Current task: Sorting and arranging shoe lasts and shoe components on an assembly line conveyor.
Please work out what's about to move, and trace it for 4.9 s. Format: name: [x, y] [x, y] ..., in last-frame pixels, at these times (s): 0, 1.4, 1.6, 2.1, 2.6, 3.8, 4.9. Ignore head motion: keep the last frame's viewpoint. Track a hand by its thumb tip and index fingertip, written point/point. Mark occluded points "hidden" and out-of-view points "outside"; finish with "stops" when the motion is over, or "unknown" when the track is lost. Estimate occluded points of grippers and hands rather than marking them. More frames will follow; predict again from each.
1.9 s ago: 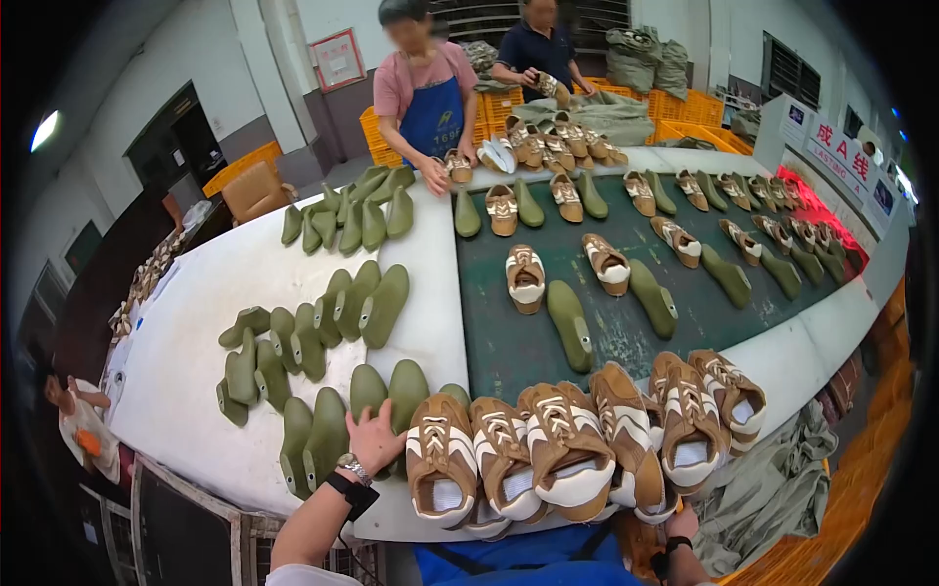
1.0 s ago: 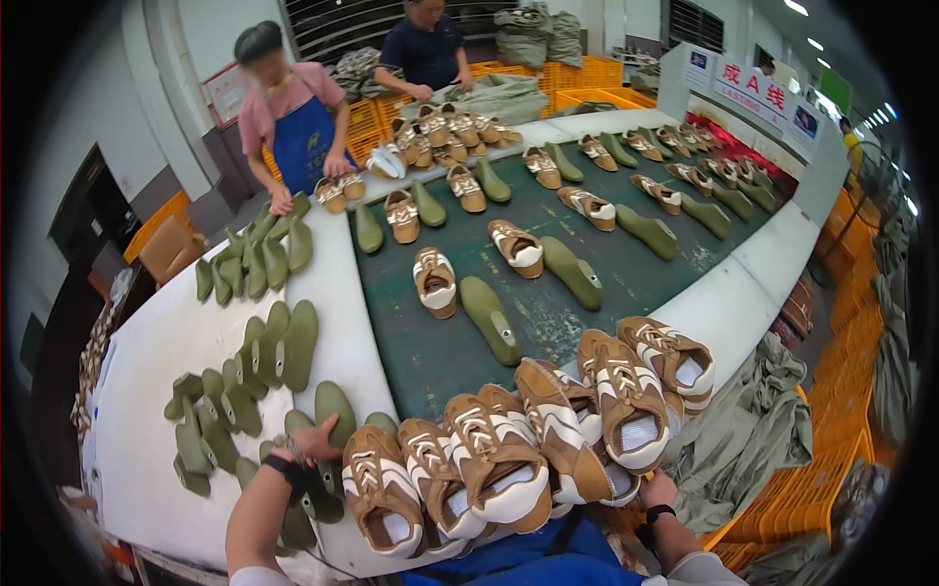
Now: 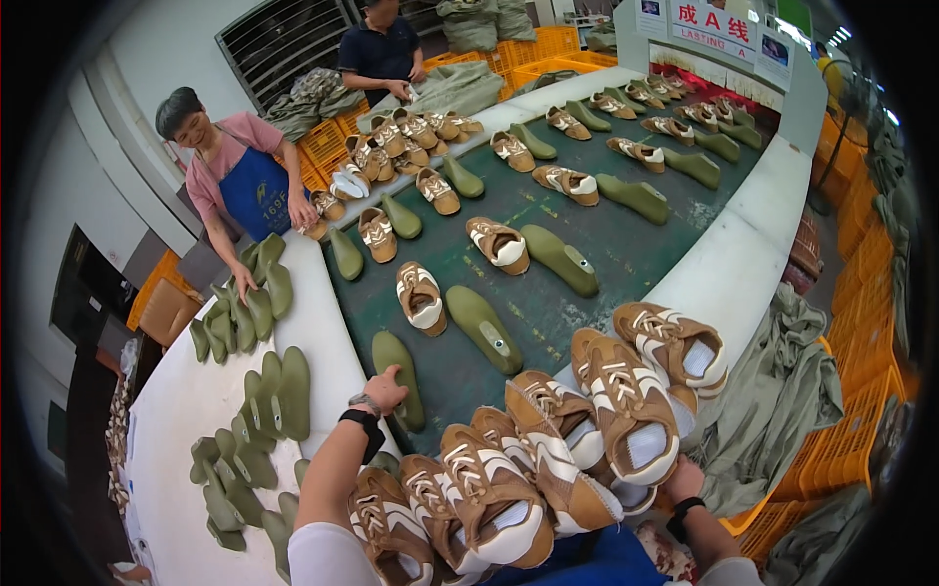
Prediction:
green shoe last: [398, 379] [438, 366] stops
brown and white sneaker upper: [562, 454] [557, 455] [558, 427] [528, 436] [417, 501] [431, 527] [291, 497]
left hand: [404, 390]/[395, 368] [454, 571]/[440, 544] [468, 585]/[452, 563] outside/[417, 574] [421, 583]/[355, 564] outside outside
right hand: [666, 472]/[677, 464] [605, 528]/[616, 494] [572, 501]/[567, 466] [584, 560]/[588, 529] [448, 568]/[422, 558] [450, 571]/[436, 552] [533, 507]/[528, 489]

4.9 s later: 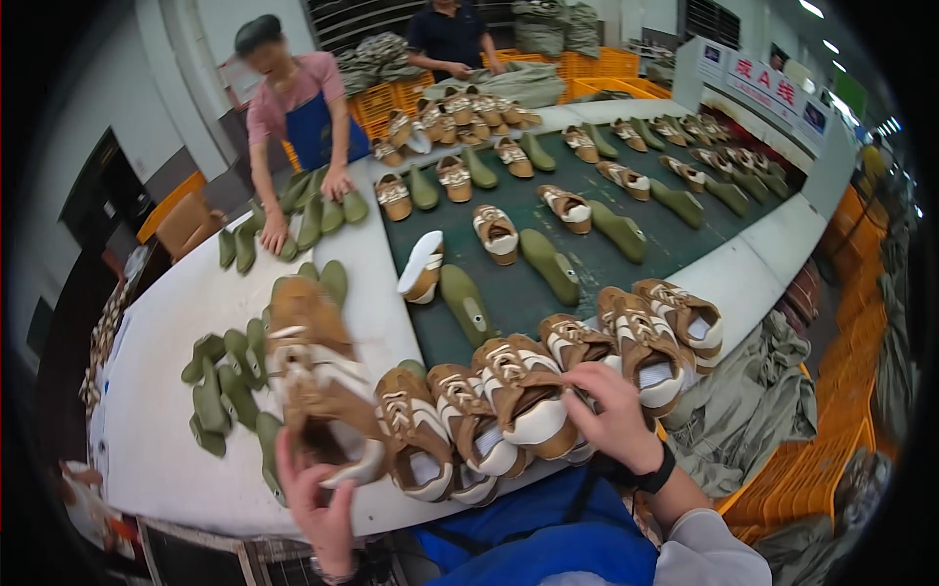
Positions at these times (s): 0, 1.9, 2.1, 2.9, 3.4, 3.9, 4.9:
brown and white sneaker upper: [323, 381] [396, 286] [388, 255] [526, 405] [501, 435] [487, 444] [492, 402]
left hand: [349, 481]/[335, 473] [390, 289]/[381, 290] [333, 270]/[336, 274] [525, 489]/[492, 451] [504, 503]/[492, 482] [475, 483]/[485, 471] [455, 398]/[469, 374]
right hand: [570, 398]/[570, 376] [676, 456]/[675, 460] [673, 448]/[672, 452] [570, 477]/[550, 455] [547, 485]/[541, 484] [548, 452]/[537, 440] [514, 416]/[503, 381]

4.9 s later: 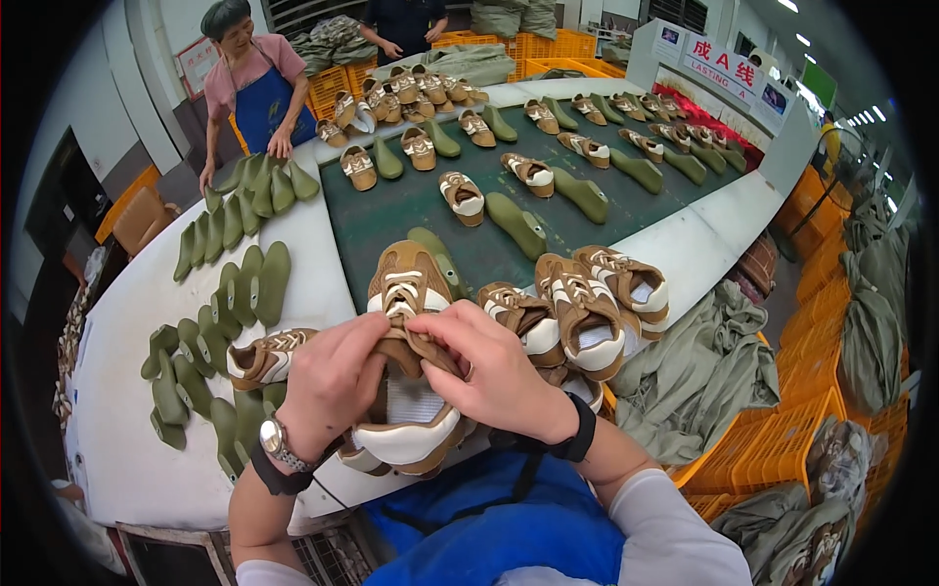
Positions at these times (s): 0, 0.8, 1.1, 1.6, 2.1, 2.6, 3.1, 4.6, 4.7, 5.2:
brown and white sneaker upper: [409, 352] [472, 258] [363, 180] [410, 218] stops
brown and white sneaker upper: [271, 357] [271, 357] [271, 357] [271, 357] [248, 341] [336, 418] [579, 437] [664, 370] [665, 367] [677, 377]
left hand: [376, 352]/[386, 324] [422, 394]/[420, 349] [341, 243]/[329, 228] [358, 271]/[354, 239] [253, 362]/[221, 350] [344, 454]/[311, 421] [500, 501]/[490, 405] [264, 420]/[244, 412] [268, 395]/[242, 374] [274, 297]/[264, 276]
right hand: [434, 367]/[418, 329] [468, 396]/[477, 351] [687, 348]/[688, 340] [637, 430]/[638, 427] [639, 417]/[637, 418] [644, 411]/[646, 408] [601, 453]/[593, 432] [645, 396]/[656, 404] [644, 394]/[660, 404] [642, 408]/[664, 420]

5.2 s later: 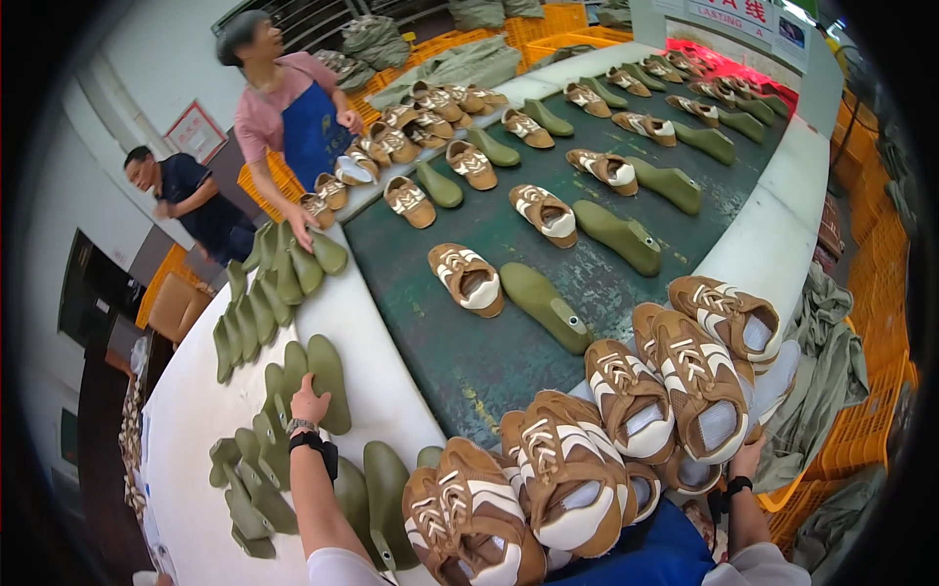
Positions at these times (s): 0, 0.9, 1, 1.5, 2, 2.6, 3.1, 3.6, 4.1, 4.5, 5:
brown and white sneaker upper: [773, 385] [767, 390] [783, 396] [534, 562] outside outside outside outside outside [442, 582] outside
green shoe last: [329, 382] [437, 371] stops
left hand: [327, 394]/[310, 372] [401, 389]/[385, 358] [377, 411]/[363, 373] outside/[514, 552] outside/[471, 561] outside outside outside outside outside outside
right hand: [743, 428]/[763, 433] [751, 428]/[758, 423] [766, 434]/[768, 428] outside outside outside outside outside outside outside [687, 494]/[683, 485]

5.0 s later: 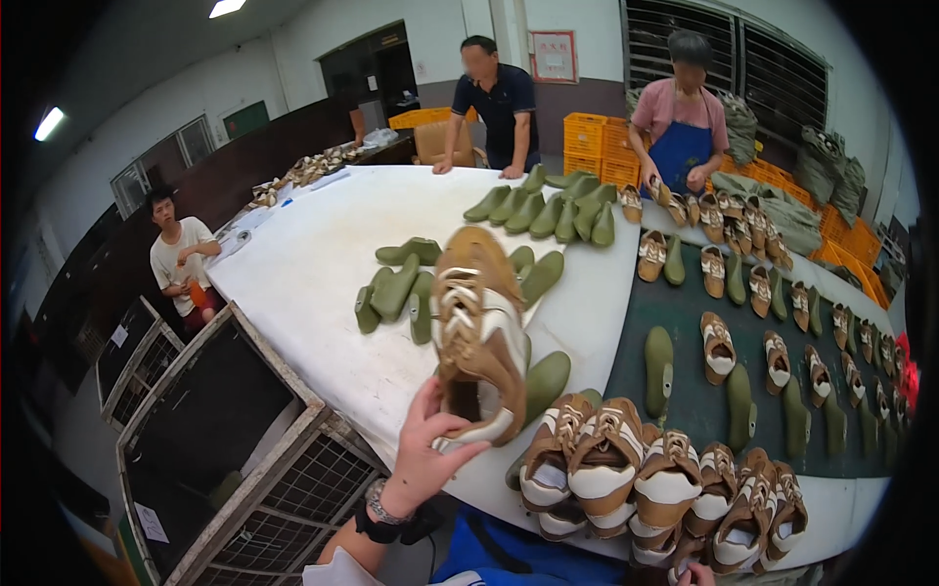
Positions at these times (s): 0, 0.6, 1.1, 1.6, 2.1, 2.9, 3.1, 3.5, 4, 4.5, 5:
brown and white sneaker upper: [478, 337] [603, 313] [662, 313] [680, 324] stops
green shoe last: [543, 387] [543, 387] [543, 387] [543, 387] [543, 387] [574, 351] [586, 340] [597, 341] stops
brown and white sneaker upper: [606, 459] [606, 459] [606, 459] [606, 459] [606, 459] [606, 459] [606, 459] [606, 459] [606, 459] [606, 459] [595, 407]
brown and white sneaker upper: [555, 451] [555, 451] [555, 451] [555, 451] [555, 451] [555, 451] [555, 451] [555, 451] [561, 437] [520, 413] [545, 413]
green shoe last: hidden hidden hidden hidden hidden [591, 395] [591, 395] [591, 395] [549, 389] [505, 382] [517, 388]
left hand: [486, 448]/[477, 427] [540, 389]/[539, 369] [637, 333]/[631, 318] [676, 387]/[677, 367] [628, 375]/[640, 350] [557, 370]/[543, 356] [561, 364]/[551, 334] [521, 496]/[541, 454] [528, 451]/[535, 421] [482, 424]/[480, 392] [575, 449]/[583, 407]
right hand: [684, 573]/[689, 564] outside outside outside outside stops

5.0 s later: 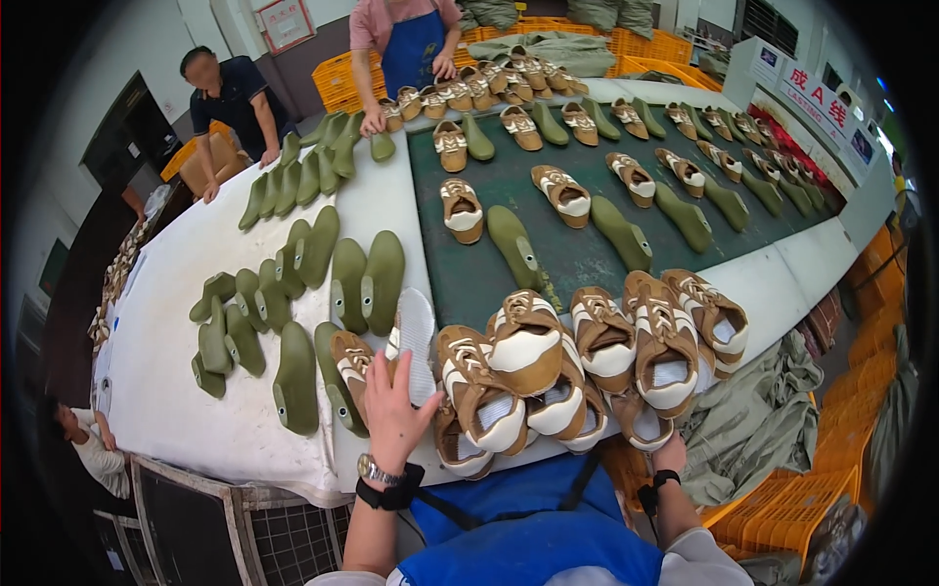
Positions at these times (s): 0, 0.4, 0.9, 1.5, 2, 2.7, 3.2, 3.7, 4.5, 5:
green shoe last: [383, 281] [383, 281] [383, 281] [383, 281] [383, 281] [383, 281] [383, 281] [383, 281] [439, 262] [453, 280]
brown and white sneaker upper: [525, 341] [525, 341] [529, 336] [414, 376] [416, 396] [416, 382] [425, 386] [755, 333] [714, 463] [709, 459]
brown and white sneaker upper: [412, 347] [410, 357] [430, 386] hidden hidden hidden hidden [423, 388] [423, 388] hidden
left hand: [428, 394]/[402, 354] [417, 406]/[405, 373] [425, 428]/[405, 399] [403, 430]/[366, 391] [379, 431]/[370, 414] [390, 421]/[373, 382] [406, 425]/[409, 392] [344, 402]/[334, 381] [435, 274]/[429, 248] [433, 280]/[426, 257]
right hand: [661, 439]/[669, 436] [679, 449]/[695, 431] [537, 386]/[535, 344] [434, 497]/[436, 477] [432, 419]/[416, 390] [436, 430]/[421, 393] [447, 432]/[421, 371] [744, 371]/[752, 348] [701, 479]/[699, 473] [702, 474]/[697, 469]

